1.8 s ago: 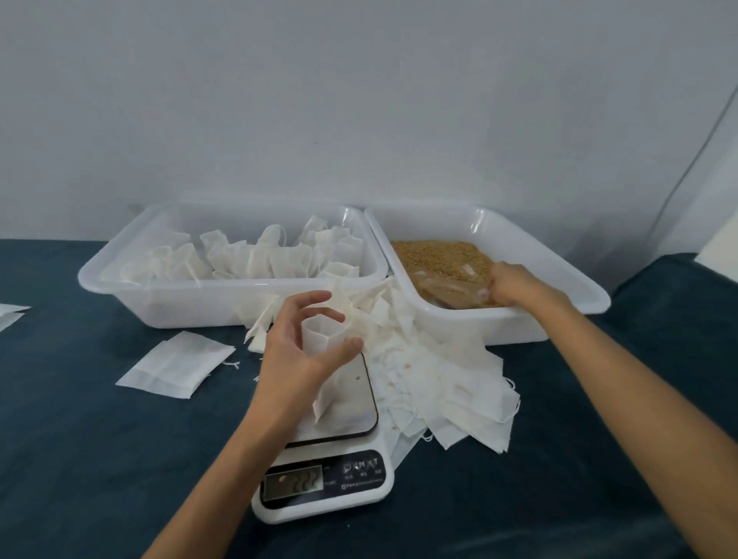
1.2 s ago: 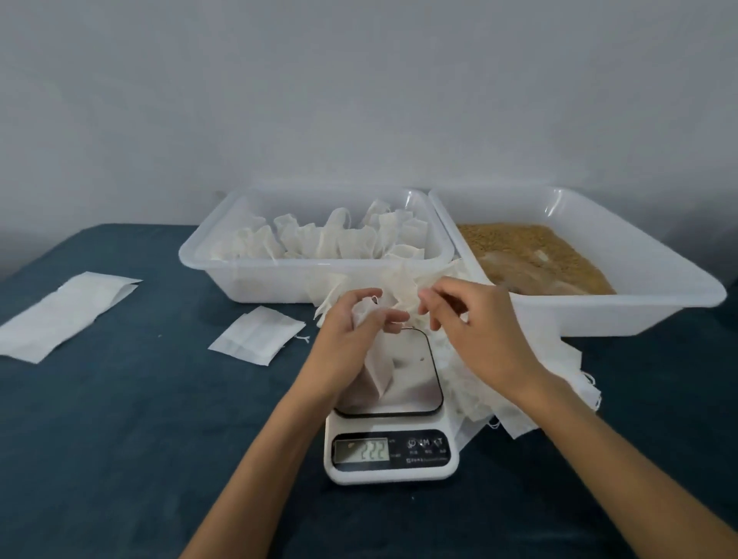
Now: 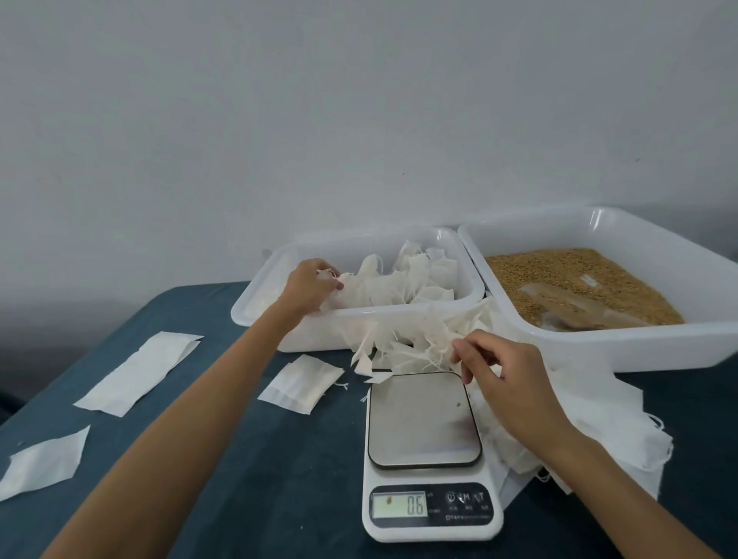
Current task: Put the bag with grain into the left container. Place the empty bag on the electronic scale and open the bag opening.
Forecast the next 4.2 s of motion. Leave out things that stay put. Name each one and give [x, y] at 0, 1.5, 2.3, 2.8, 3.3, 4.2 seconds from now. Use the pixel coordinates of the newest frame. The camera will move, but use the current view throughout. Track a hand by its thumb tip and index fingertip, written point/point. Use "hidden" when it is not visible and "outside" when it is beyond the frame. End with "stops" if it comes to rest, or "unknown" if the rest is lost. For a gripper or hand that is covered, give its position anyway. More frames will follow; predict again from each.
white drawstring filter bag: hidden [414, 354] [431, 363] [442, 374] [442, 366] [446, 341]
left hand: [331, 281]/[338, 279] [420, 371]/[411, 337] [418, 359]/[405, 355] [447, 371]/[445, 368] [450, 370]/[438, 371] [420, 345]/[402, 324]
right hand: [456, 339]/[453, 365] [435, 366]/[444, 379] [447, 358]/[454, 369] [450, 353]/[448, 358] [439, 364]/[447, 364] [471, 333]/[468, 343]

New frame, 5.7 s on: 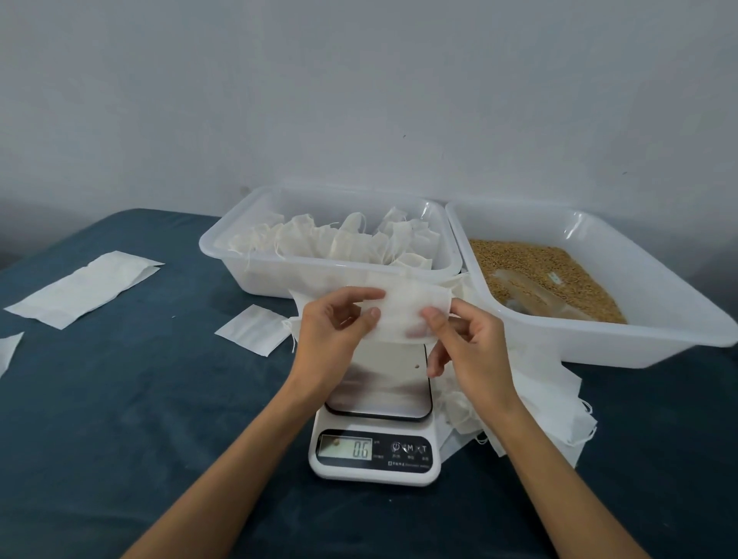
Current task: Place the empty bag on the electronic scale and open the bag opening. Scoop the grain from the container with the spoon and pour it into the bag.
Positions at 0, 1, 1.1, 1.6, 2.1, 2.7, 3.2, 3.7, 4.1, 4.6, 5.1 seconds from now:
clear plastic scoop: [534, 295] [534, 295] [534, 295] [534, 295] [534, 295] [521, 292] [540, 292] [526, 290] [531, 290] [537, 264] [457, 281]
white drawstring filter bag: [406, 310] [407, 315] [406, 315] [406, 334] [399, 338] [389, 317] [377, 312] [376, 313] [376, 313] [379, 317] [389, 328]
left hand: [375, 312]/[384, 294] [375, 314]/[379, 302] [367, 312]/[372, 300] [412, 348]/[426, 300] [432, 341]/[428, 308] [427, 313]/[413, 300] [415, 312]/[402, 298] [412, 314]/[402, 297] [413, 314]/[402, 298] [417, 320]/[408, 304] [424, 333]/[412, 310]
right hand: [428, 307]/[421, 319] [433, 303]/[417, 320] [439, 300]/[434, 333] [425, 284]/[403, 332] [380, 288]/[410, 338] [540, 311]/[564, 303] [582, 302]/[589, 302] [573, 293]/[572, 290] [571, 309]/[570, 300] [576, 288]/[574, 280] [511, 283]/[495, 268]

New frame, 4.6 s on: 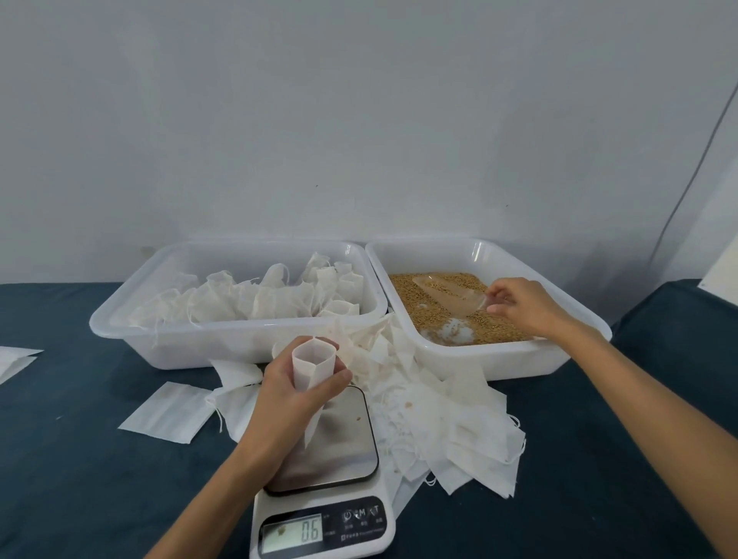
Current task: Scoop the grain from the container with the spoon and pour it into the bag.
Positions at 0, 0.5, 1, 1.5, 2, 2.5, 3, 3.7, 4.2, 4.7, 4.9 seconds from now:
clear plastic scoop: [452, 295] [385, 326] [382, 328] [376, 331] [374, 334] stops
white drawstring filter bag: [311, 378] [323, 387] [329, 395] [328, 396] [328, 396] [328, 395] [327, 394] [327, 396] [326, 397] [330, 400] [333, 399]
left hand: [350, 374]/[339, 358] [359, 386]/[345, 363] [364, 390]/[348, 362] [362, 391]/[348, 364] [365, 391]/[346, 358] [364, 394]/[341, 354] [362, 389]/[341, 352] [363, 391]/[342, 352] [365, 391]/[345, 350] [365, 394]/[352, 352] [370, 399]/[357, 366]
right hand: [487, 312]/[484, 305] [432, 321]/[415, 309] [430, 303]/[408, 290] [429, 297]/[409, 283] [426, 300]/[406, 286] [425, 303]/[405, 289] [424, 303]/[404, 289] [421, 305]/[402, 290] [421, 301]/[403, 287] [421, 305]/[405, 291] [422, 306]/[405, 292]

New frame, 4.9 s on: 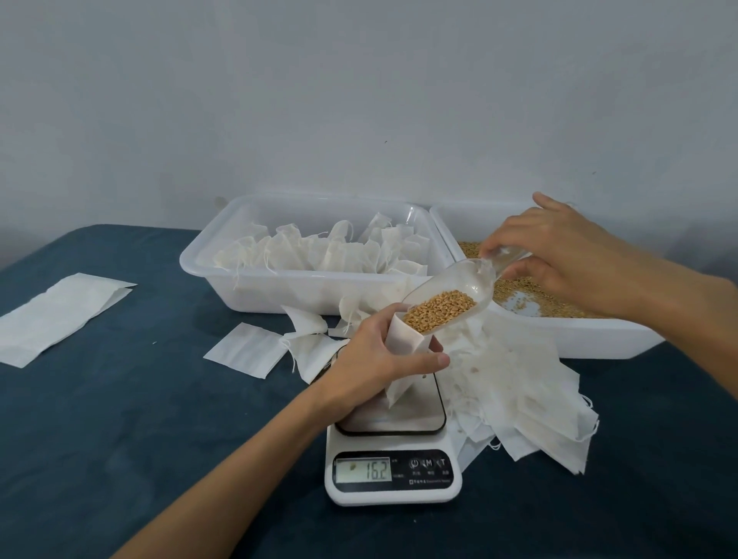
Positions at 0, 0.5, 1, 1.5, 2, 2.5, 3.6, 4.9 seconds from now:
clear plastic scoop: [447, 299] [445, 300] [445, 298] [443, 297] [442, 297] [442, 297] [444, 299] [518, 297]
left hand: [443, 358]/[428, 325] [434, 356]/[419, 316] [430, 354]/[417, 311] [430, 354]/[418, 308] [430, 354]/[418, 307] [431, 355]/[419, 306] [431, 356]/[419, 305] [405, 315]/[425, 330]
right hand: [505, 271]/[487, 254] [503, 271]/[483, 255] [502, 268]/[484, 252] [502, 269]/[484, 254] [501, 268]/[482, 250] [499, 267]/[480, 250] [503, 274]/[483, 259] [547, 294]/[554, 284]

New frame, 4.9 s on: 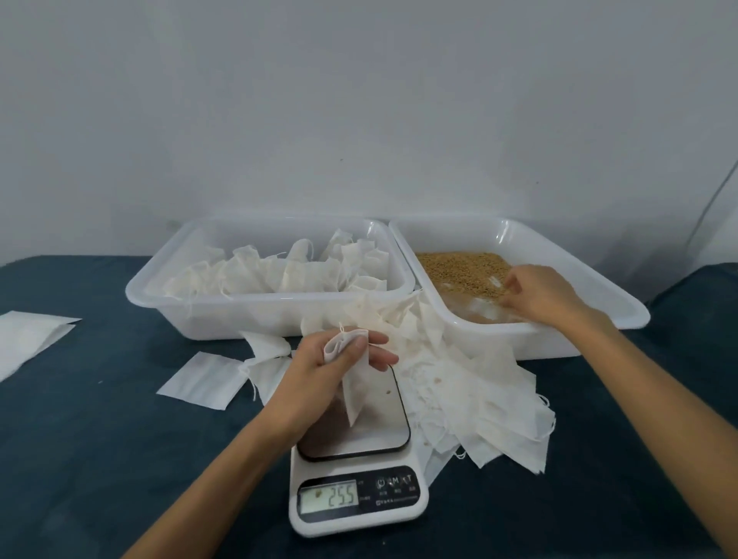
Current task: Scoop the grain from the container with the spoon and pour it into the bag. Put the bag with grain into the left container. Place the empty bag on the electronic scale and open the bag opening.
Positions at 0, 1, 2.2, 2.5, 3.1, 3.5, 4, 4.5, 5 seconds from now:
white drawstring filter bag: [266, 376] [266, 376] [220, 318] [369, 316] [375, 363] [370, 347] [374, 343] [365, 336] [373, 327]
left hand: [363, 333]/[384, 346] [260, 280]/[261, 285] [204, 313]/[212, 297] [335, 306]/[341, 304] [371, 356]/[376, 349] [378, 344]/[375, 350] [385, 357]/[391, 355] [364, 347]/[352, 304] [339, 336]/[361, 328]
right hand: [500, 300]/[507, 290] [407, 309]/[397, 322] [388, 325]/[383, 330] [373, 345]/[365, 340] [382, 330]/[380, 352] [378, 341]/[395, 342] [386, 325]/[378, 347] [392, 326]/[396, 337] [392, 322]/[383, 334]

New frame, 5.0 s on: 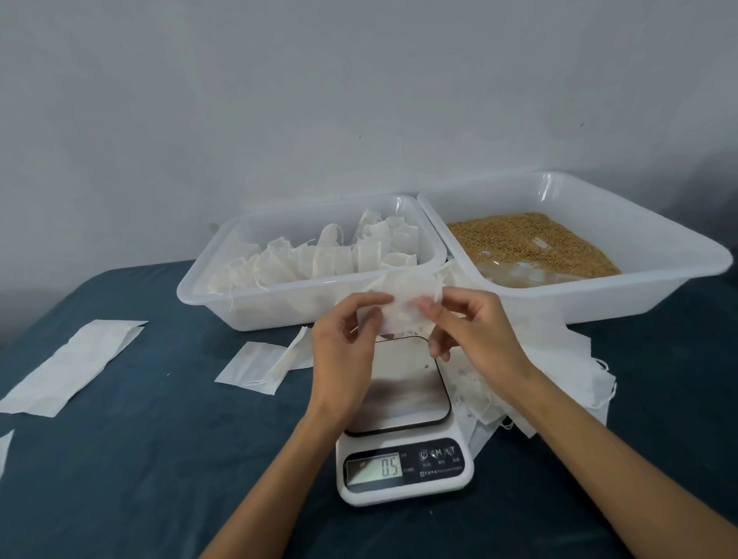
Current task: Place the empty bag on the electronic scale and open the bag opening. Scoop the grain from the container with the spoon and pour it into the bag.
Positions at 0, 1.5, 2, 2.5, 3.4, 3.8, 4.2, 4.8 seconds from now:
clear plastic scoop: [522, 273] [522, 273] [522, 273] [519, 272] [495, 245] [509, 235] [502, 219] [440, 277]
white drawstring filter bag: [404, 302] [393, 333] [385, 330] [373, 329] [379, 328] [373, 326] [375, 329] [392, 343]
left hand: [372, 314]/[391, 304] [411, 347]/[411, 297] [420, 330]/[412, 310] [411, 330]/[401, 302] [412, 335]/[404, 306] [410, 329]/[403, 301] [413, 328]/[405, 299] [428, 351]/[417, 324]
right hand: [422, 294]/[414, 308] [378, 249]/[391, 315] [418, 188]/[430, 242] [563, 280]/[561, 276] [518, 246]/[527, 250] [539, 241]/[556, 240] [540, 231]/[537, 225] [497, 261]/[475, 249]

